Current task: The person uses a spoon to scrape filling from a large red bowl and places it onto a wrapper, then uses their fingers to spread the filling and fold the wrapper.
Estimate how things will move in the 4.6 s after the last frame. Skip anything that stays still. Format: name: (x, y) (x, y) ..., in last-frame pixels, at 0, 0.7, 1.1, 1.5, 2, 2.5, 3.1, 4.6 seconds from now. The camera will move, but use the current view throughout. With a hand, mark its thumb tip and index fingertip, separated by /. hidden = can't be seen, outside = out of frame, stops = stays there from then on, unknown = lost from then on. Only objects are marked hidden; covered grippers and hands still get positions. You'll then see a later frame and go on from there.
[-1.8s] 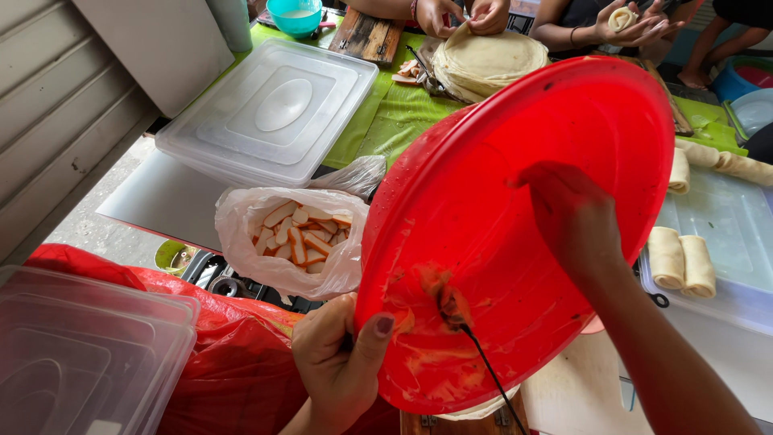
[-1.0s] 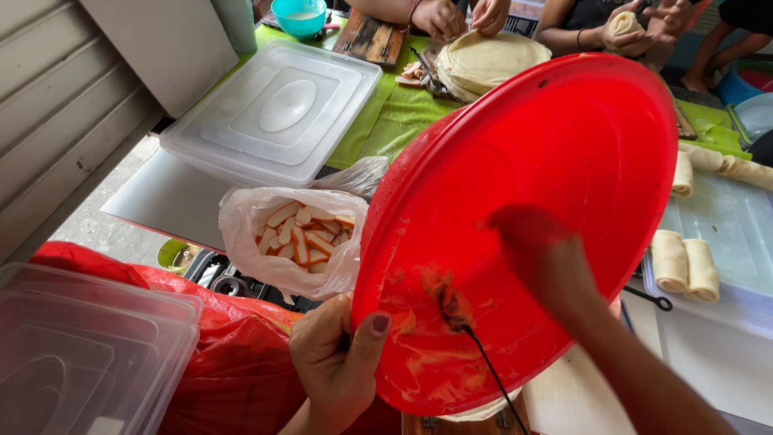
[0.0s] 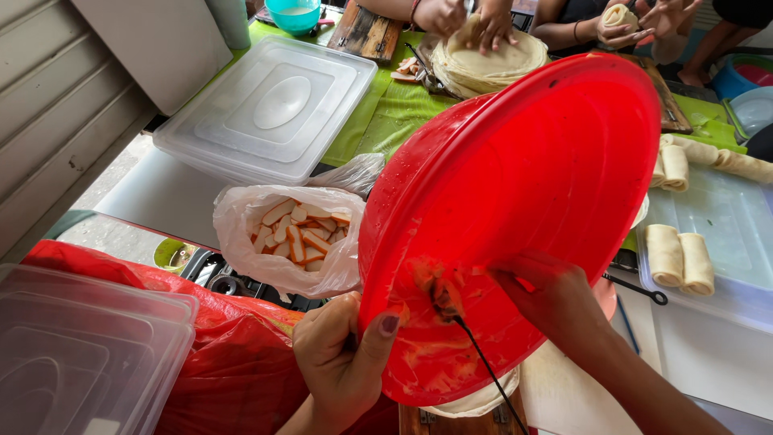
large red plastic bowl: (507, 225) (493, 220) (508, 198) (515, 183) (509, 188) (499, 186) (492, 191) (507, 202)
metal spoon: (475, 344) (475, 329) (493, 322) (500, 294) (519, 263) (456, 342) (453, 337) (458, 316)
orange-edged sausage slice: (483, 271) (506, 290) (509, 257) (510, 250) (504, 262) (512, 262) (517, 268) (516, 279)
creamy orange filling: (429, 312) (427, 300) (459, 295) (443, 292) (453, 288) (433, 301) (422, 296) (422, 290)
left hand: (389, 317)/(351, 353) (383, 311)/(353, 350) (437, 337)/(390, 365) (421, 330)/(379, 359) (436, 319)/(385, 356) (425, 279)/(384, 327) (377, 291)/(356, 337) (395, 319)/(364, 360)
right hand: (500, 278)/(493, 266) (531, 340)/(527, 328) (493, 323)/(487, 335) (519, 316)/(496, 296) (538, 300)/(523, 267) (491, 368)/(466, 353) (493, 365)/(474, 339) (494, 338)/(471, 321)

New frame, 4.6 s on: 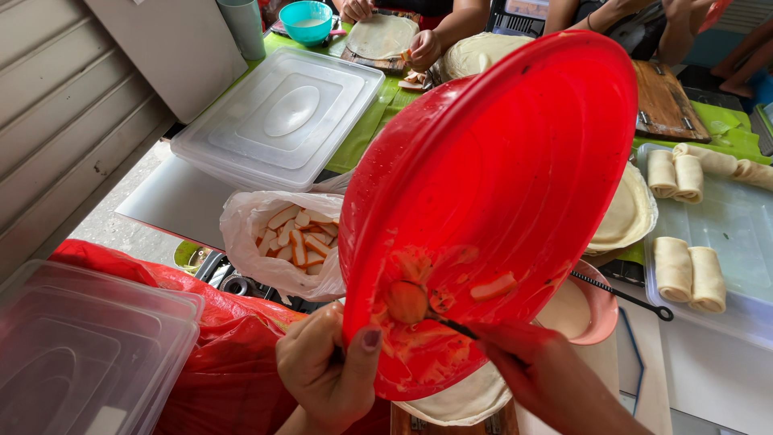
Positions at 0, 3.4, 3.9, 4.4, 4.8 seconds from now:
large red plastic bowl: (486, 211) hidden hidden (236, 202) (341, 195)
metal spoon: (448, 323) (428, 51) hidden hidden hidden
orange-edged sausage slice: (493, 288) hidden hidden (306, 246) (413, 275)
creamy orange filling: (413, 296) hidden hidden (234, 303) (291, 309)
right hand: (483, 347)/(461, 329) (450, 4)/(442, 25) (448, 52)/(445, 10) (365, 198)/(347, 201) (436, 274)/(428, 273)

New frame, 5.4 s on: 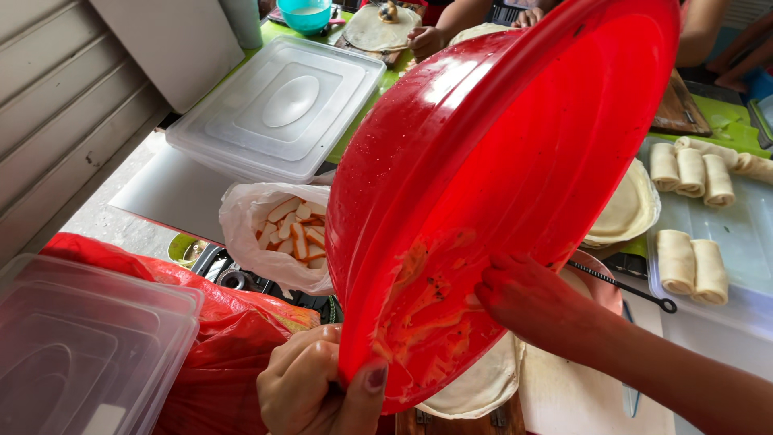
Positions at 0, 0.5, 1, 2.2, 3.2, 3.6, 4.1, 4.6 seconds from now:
large red plastic bowl: (493, 193) (513, 194) (532, 197) (561, 199) (506, 176) (474, 185) (507, 185) (498, 191)
creamy orange filling: (425, 302) (459, 285) (479, 298) hidden (460, 284) (444, 356) (448, 349) (448, 349)
left hand: (381, 357)/(343, 393) (398, 338)/(362, 375) (410, 350)/(365, 383) (452, 368)/(414, 370) (415, 332)/(386, 338) (387, 327)/(361, 340) (423, 353)/(385, 359) (429, 348)/(390, 359)
right hand: (499, 294)/(502, 305) (521, 322)/(514, 333) (551, 311)/(535, 329) (474, 269)/(474, 277) (471, 363)/(460, 357) (465, 363)/(458, 346) (549, 240)/(532, 235) (467, 292)/(455, 300)

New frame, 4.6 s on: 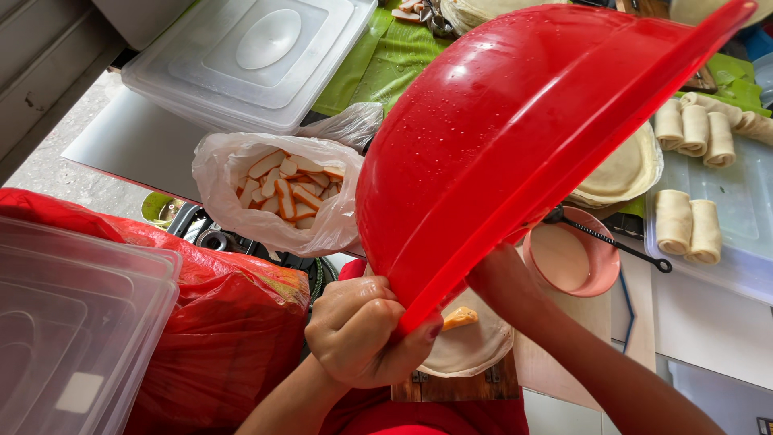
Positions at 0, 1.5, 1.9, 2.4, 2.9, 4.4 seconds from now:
large red plastic bowl: (519, 145) (437, 136) (464, 125) (454, 128) (451, 128) (374, 139)
orange-edged sausage slice: hidden (467, 293) (456, 296) (443, 299) (430, 302) (494, 254)
left hand: (436, 320)/(392, 331) (359, 268)/(331, 309) (399, 301)/(354, 330) (399, 296)/(353, 331) (409, 276)/(369, 313) (274, 240)/(272, 295)
right hand: (464, 256)/(451, 264) (486, 294)/(464, 295) (542, 161)/(523, 141) (483, 242)/(451, 221) (442, 297)/(426, 304) (500, 261)/(494, 250)

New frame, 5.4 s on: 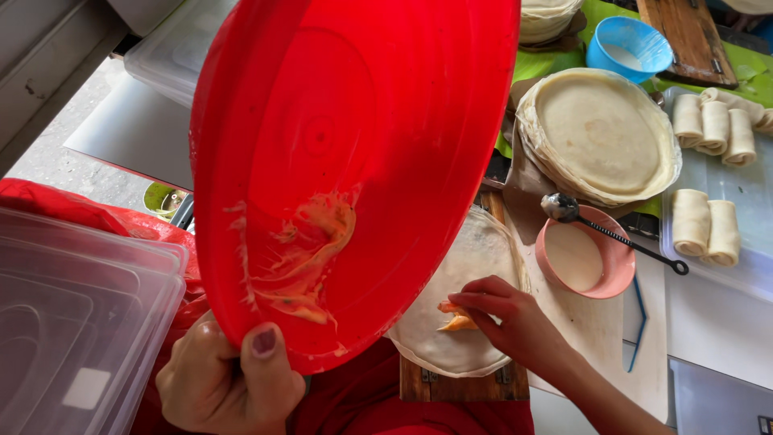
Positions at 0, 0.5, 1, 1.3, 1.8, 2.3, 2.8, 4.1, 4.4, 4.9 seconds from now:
large red plastic bowl: (350, 163) (370, 160) (470, 144) (495, 131) (533, 143) (528, 125) (455, 123) (547, 122) (546, 125) (535, 136)
creamy orange filling: (458, 320) (459, 318) (482, 317) (482, 317) (482, 317) (479, 309) (466, 308) (483, 317) stops
left hand: (262, 325)/(265, 336) (265, 306)/(264, 339) (359, 313)/(336, 340) (416, 322)/(380, 340) (418, 293)/(390, 316) (421, 256)/(393, 276) (366, 265)/(341, 290) (431, 299)/(393, 313) (437, 310)/(407, 315) (395, 298)/(361, 315)
right hand: (466, 311)/(450, 299) (477, 312)/(466, 304) (452, 179)/(461, 177) (460, 219)/(455, 228) (429, 247)/(429, 262) (470, 297)/(451, 302) (477, 305)/(462, 297) (495, 175)/(497, 166) (465, 207)/(479, 218) (405, 211)/(411, 224)

